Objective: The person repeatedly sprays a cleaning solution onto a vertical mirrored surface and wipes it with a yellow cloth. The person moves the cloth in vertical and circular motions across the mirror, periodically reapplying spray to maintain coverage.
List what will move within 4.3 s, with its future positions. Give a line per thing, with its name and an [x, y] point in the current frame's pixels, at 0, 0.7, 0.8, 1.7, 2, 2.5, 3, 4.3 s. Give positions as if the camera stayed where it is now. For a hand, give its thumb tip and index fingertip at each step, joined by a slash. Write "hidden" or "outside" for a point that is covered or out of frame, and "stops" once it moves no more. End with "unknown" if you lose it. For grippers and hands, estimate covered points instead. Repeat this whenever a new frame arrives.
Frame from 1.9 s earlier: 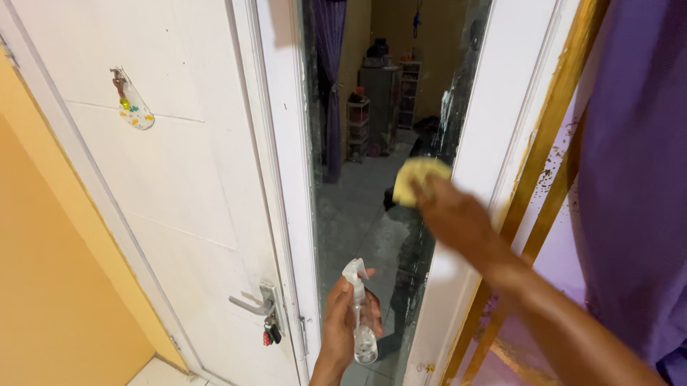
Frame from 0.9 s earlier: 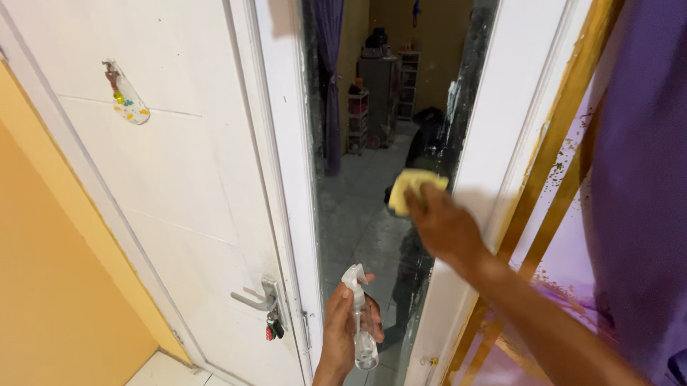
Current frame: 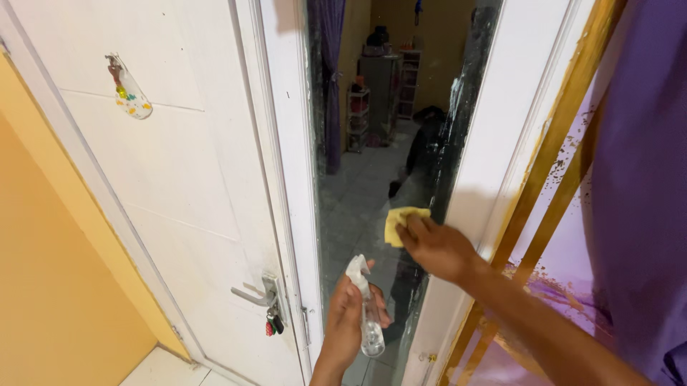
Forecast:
yellow cloth: [404, 225] [394, 228] [401, 196] [412, 141] [385, 234] [389, 199] [420, 137] [415, 125]
clear spray bottle: [367, 308] [350, 293] [353, 294] [356, 296] [353, 294] [354, 296] [354, 300] [353, 305]
left hand: [350, 281]/[371, 263] [321, 262]/[355, 251] [324, 263]/[357, 251] [332, 277]/[359, 255] [330, 273]/[354, 253] [329, 272]/[360, 256] [330, 272]/[362, 258] [332, 276]/[364, 263]
right hand: [419, 241]/[401, 222] [409, 246]/[392, 227] [407, 214]/[393, 196] [411, 164]/[408, 147] [394, 254]/[381, 236] [404, 220]/[384, 198] [420, 160]/[415, 138] [414, 146]/[417, 129]

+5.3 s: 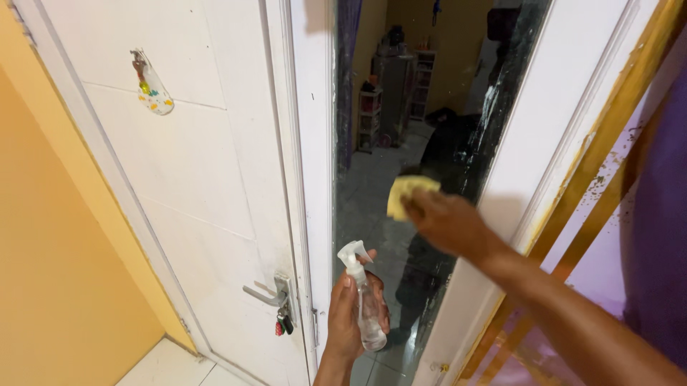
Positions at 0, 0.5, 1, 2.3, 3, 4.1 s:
yellow cloth: [410, 195] [398, 220] [402, 175] [405, 165] [395, 192] [406, 130]
clear spray bottle: [365, 297] [361, 285] [361, 278] [358, 283] [358, 284] [358, 276]
left hand: [345, 274]/[372, 253] [340, 260]/[369, 242] [340, 254]/[368, 236] [337, 259]/[364, 242] [339, 260]/[366, 245] [338, 258]/[364, 238]
right hand: [415, 212]/[405, 194] [408, 234]/[394, 217] [409, 191]/[397, 173] [411, 182]/[401, 166] [402, 210]/[390, 194] [404, 154]/[400, 132]

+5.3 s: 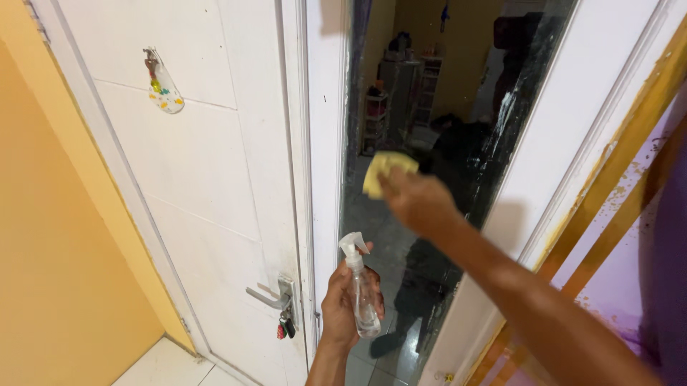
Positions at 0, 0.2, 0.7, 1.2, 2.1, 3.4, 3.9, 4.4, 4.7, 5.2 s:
yellow cloth: [388, 173] [397, 132] [389, 152] [365, 220] [382, 143] [367, 186] [358, 195] [385, 169] [364, 258] [367, 212]
clear spray bottle: [362, 286] [361, 286] [359, 291] [352, 287] [352, 291] [351, 291] [346, 294] [340, 304] [333, 301] [334, 299]
left hand: [344, 265]/[370, 244] [342, 265]/[369, 243] [342, 269]/[368, 248] [333, 268]/[359, 246] [333, 270]/[360, 248] [332, 271]/[359, 250] [328, 274]/[355, 252] [320, 280]/[346, 259] [317, 281]/[341, 259] [315, 278]/[340, 259]
right hand: [392, 191]/[382, 172] [398, 154]/[389, 131] [398, 174]/[383, 151] [372, 236]/[361, 220] [386, 164]/[379, 147] [369, 200]/[362, 185] [354, 208]/[349, 199] [382, 190]/[378, 166] [360, 276]/[357, 255] [360, 230]/[359, 208]

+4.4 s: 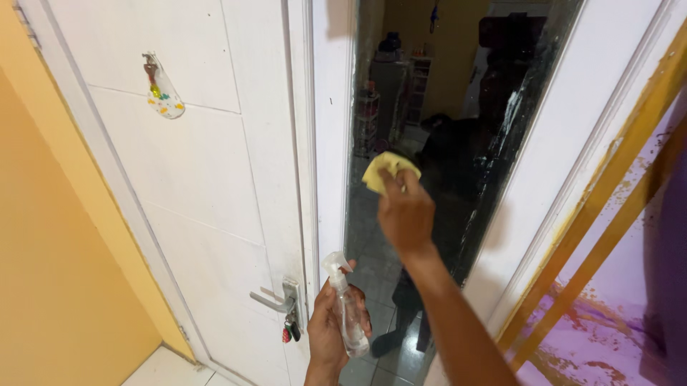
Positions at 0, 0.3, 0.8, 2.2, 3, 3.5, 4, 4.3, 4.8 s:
yellow cloth: [390, 172] [367, 260] [370, 215] [384, 219] [389, 250] [376, 224] [377, 260] [394, 229] [399, 235]
right hand: [386, 193]/[383, 168] [364, 279]/[360, 257] [363, 233]/[362, 211] [379, 233]/[380, 214] [382, 267]/[384, 242] [375, 242]/[372, 220] [372, 275]/[372, 255] [391, 246]/[390, 223] [395, 252]/[395, 230]

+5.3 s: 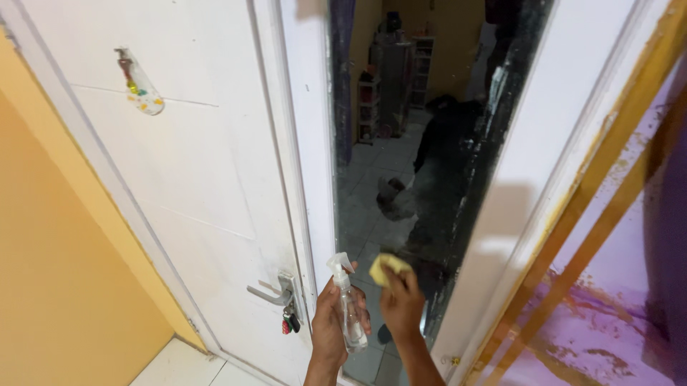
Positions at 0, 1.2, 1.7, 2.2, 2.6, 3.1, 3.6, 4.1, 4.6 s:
yellow cloth: [389, 269] [405, 287] [416, 252] [438, 221] [420, 281] [426, 291] [434, 253] [423, 264] [411, 303]
clear spray bottle: [348, 303] [358, 302] [354, 305] [358, 306] [369, 306] [370, 306] [369, 308] [364, 306] [364, 309]
left hand: [332, 282]/[355, 263] [344, 279]/[367, 264] [340, 283]/[361, 265] [345, 283]/[364, 266] [355, 283]/[376, 267] [357, 282]/[377, 267] [356, 285]/[376, 270] [353, 287]/[367, 270] [354, 291]/[367, 273]
right hand: [388, 282]/[384, 262] [403, 298]/[402, 277] [411, 268]/[413, 246] [426, 236]/[433, 215] [415, 291]/[415, 272] [416, 305]/[422, 282] [425, 268]/[430, 247] [419, 283]/[419, 261] [409, 318]/[407, 297]

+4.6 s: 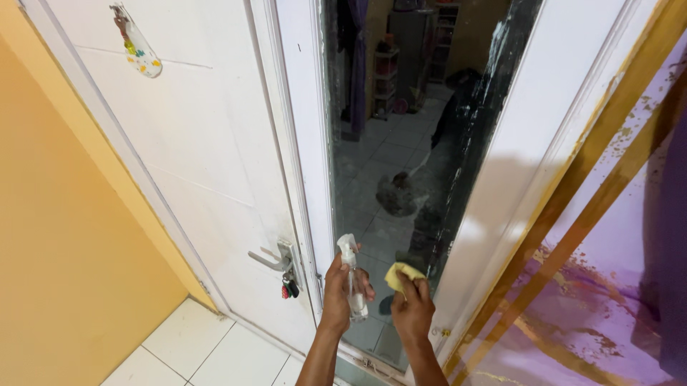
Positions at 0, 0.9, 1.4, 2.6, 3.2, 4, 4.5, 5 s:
yellow cloth: [404, 277] [425, 239] [405, 283] [410, 279] [409, 268] [391, 288] [405, 247] [412, 239]
clear spray bottle: [353, 279] [365, 279] [369, 279] [357, 281] [351, 284] [355, 284] [345, 288] [348, 286]
left hand: [344, 261]/[359, 245] [359, 262]/[369, 249] [364, 264]/[373, 251] [351, 262]/[363, 249] [343, 265]/[355, 250] [345, 267]/[360, 253] [338, 269]/[352, 255] [340, 268]/[353, 254]
right hand: [401, 291]/[400, 271] [418, 256]/[420, 235] [404, 296]/[401, 276] [407, 292]/[407, 270] [403, 284]/[403, 262] [387, 303]/[384, 282] [396, 260]/[399, 240] [403, 253]/[406, 235]

